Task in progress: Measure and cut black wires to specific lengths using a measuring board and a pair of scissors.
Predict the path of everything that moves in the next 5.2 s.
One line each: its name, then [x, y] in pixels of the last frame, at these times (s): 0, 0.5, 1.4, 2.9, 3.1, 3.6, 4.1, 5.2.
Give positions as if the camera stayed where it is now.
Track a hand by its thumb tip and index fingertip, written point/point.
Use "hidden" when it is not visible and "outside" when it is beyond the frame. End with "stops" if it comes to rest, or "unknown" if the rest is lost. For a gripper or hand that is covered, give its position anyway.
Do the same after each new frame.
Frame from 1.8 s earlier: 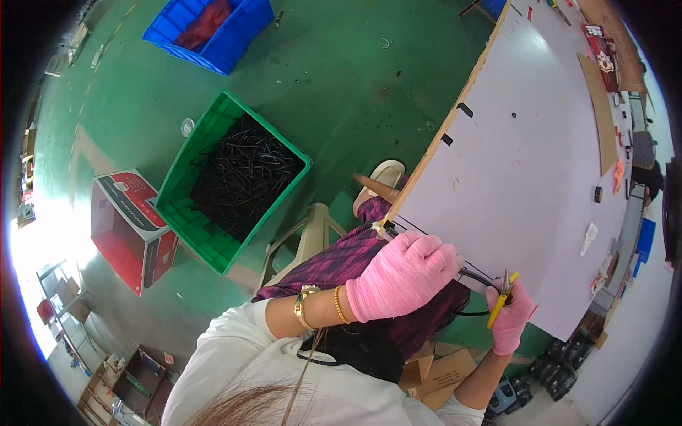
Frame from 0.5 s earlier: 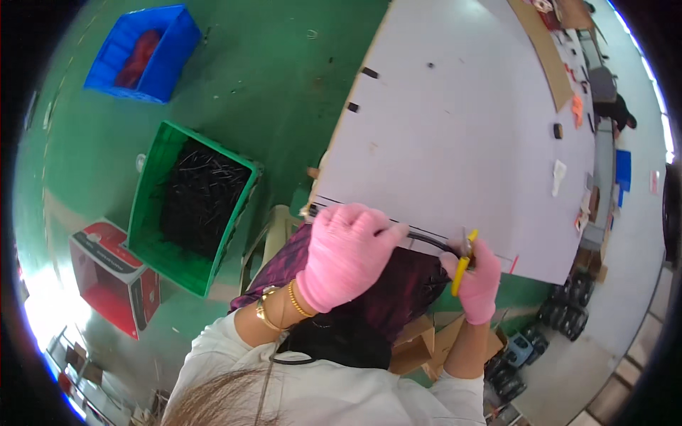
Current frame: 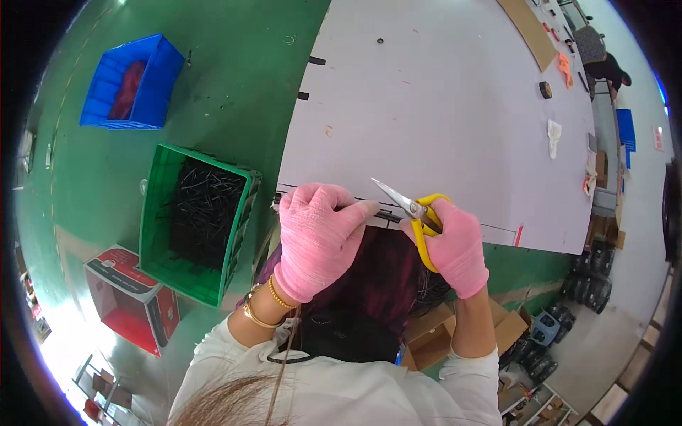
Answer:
yellow-handled scissors: [417, 213] [406, 207] [396, 205] [373, 299] [367, 296] [363, 296] [367, 304] [417, 285]
long black wire bundle: [389, 217] [386, 216] [382, 215] [413, 258] [409, 265] [409, 263] [424, 272] [383, 279]
short black wire pieces: hidden hidden hidden hidden hidden hidden [361, 269] [329, 278]
left hand: [354, 221]/[374, 208] [367, 219]/[377, 208] [368, 221]/[374, 208] [365, 267]/[364, 262] [361, 274]/[361, 269] [364, 273]/[360, 269] [370, 290]/[405, 273] [322, 298]/[359, 276]
right hand: [407, 222]/[423, 210] [402, 218]/[417, 202] [399, 218]/[409, 203] [349, 312]/[360, 299] [338, 313]/[350, 299] [335, 309]/[344, 301] [342, 319]/[351, 315] [395, 281]/[408, 273]

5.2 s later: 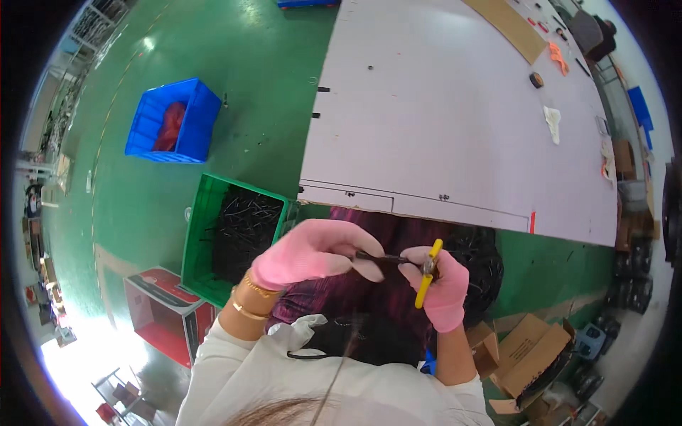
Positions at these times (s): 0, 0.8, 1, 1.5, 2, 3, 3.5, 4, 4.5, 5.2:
yellow-handled scissors: [428, 269] [437, 247] [434, 228] [432, 215] [434, 218] [420, 202] [411, 199] [401, 198] [407, 211] [392, 285]
long black wire bundle: [392, 259] [366, 220] [399, 222] [408, 218] [410, 221] [398, 213] [396, 213] [391, 212] [390, 214] [423, 243]
left hand: [334, 268]/[367, 251] [330, 219]/[336, 218] [363, 234]/[358, 226] [389, 220]/[384, 213] [389, 226]/[383, 220] [381, 217]/[381, 207] [380, 215]/[385, 203] [380, 216]/[381, 204] [378, 219]/[380, 206] [376, 245]/[377, 242]
right hand: [409, 267]/[419, 257] [413, 251]/[421, 244] [415, 231]/[426, 226] [414, 226]/[433, 217] [419, 224]/[436, 220] [413, 213]/[427, 200] [412, 207]/[419, 194] [408, 208]/[417, 199] [411, 221]/[419, 209] [365, 297]/[375, 284]

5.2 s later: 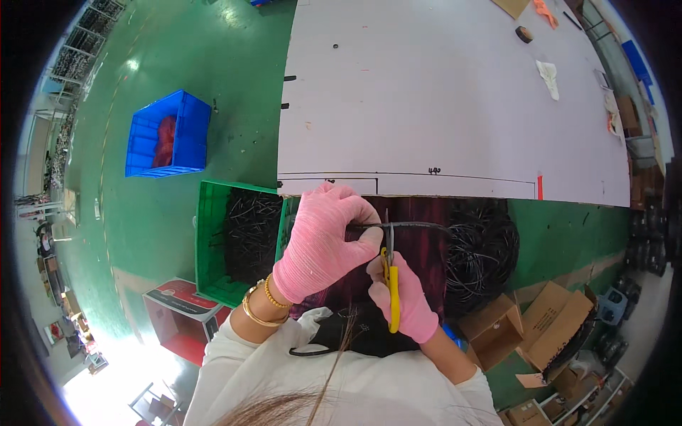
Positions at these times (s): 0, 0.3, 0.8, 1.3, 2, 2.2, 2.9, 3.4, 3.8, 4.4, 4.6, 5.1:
yellow-handled scissors: [391, 272] [388, 271] [387, 272] [385, 285] [392, 294] [440, 290] [432, 240] [402, 186] [406, 185] [409, 184] [407, 185] [410, 173]
long black wire bundle: [413, 225] [413, 224] [412, 224] [422, 242] [425, 249] [412, 244] [377, 210] [380, 187] [385, 187] [388, 185] [387, 188] [384, 189]
left hand: [363, 233]/[362, 230] [364, 234]/[364, 230] [362, 233]/[367, 215] [363, 258]/[417, 232] [364, 265]/[412, 257] [358, 258]/[400, 247] [244, 232]/[237, 214] [367, 201]/[369, 185] [377, 198]/[374, 186] [380, 201]/[375, 191] [377, 199]/[372, 191] [363, 197]/[359, 188]
right hand: [364, 287]/[374, 272] [358, 285]/[369, 273] [361, 283]/[371, 278] [360, 300]/[366, 293] [377, 293]/[373, 302] [404, 293]/[428, 277] [406, 236]/[412, 228] [386, 195]/[398, 182] [395, 195]/[404, 179] [395, 195]/[402, 178] [396, 195]/[406, 179] [401, 187]/[419, 173]

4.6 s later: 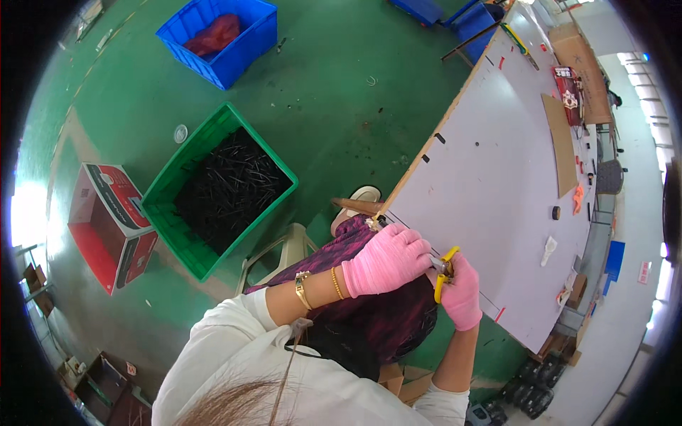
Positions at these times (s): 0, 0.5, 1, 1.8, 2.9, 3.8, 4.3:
yellow-handled scissors: [442, 269] [449, 263] [434, 251] [431, 249] [386, 320] [382, 322] [378, 333]
long black wire bundle: [429, 264] [429, 264] [423, 259] [415, 258] [439, 306] [439, 309] [436, 325]
left hand: [419, 267]/[421, 260] [413, 261]/[417, 254] [415, 257]/[422, 253] [415, 258]/[419, 252] [410, 294]/[415, 293] [410, 300]/[427, 290] [405, 319]/[425, 320]
right hand: [430, 271]/[443, 265] [439, 270]/[452, 266] [437, 263]/[441, 257] [435, 263]/[439, 255] [383, 315]/[369, 313] [362, 323]/[366, 319] [358, 335]/[360, 331]

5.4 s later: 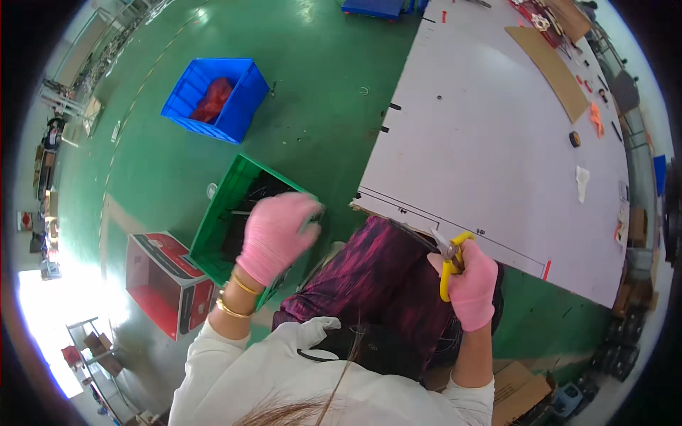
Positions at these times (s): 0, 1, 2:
yellow-handled scissors: [449, 256] [421, 216] [450, 220]
long black wire bundle: [421, 239] [415, 226] [427, 229]
left hand: [314, 230]/[318, 213] [407, 244]/[409, 233] [396, 235]/[414, 226]
right hand: [432, 258]/[452, 256] [417, 229]/[423, 213] [446, 233]/[465, 231]

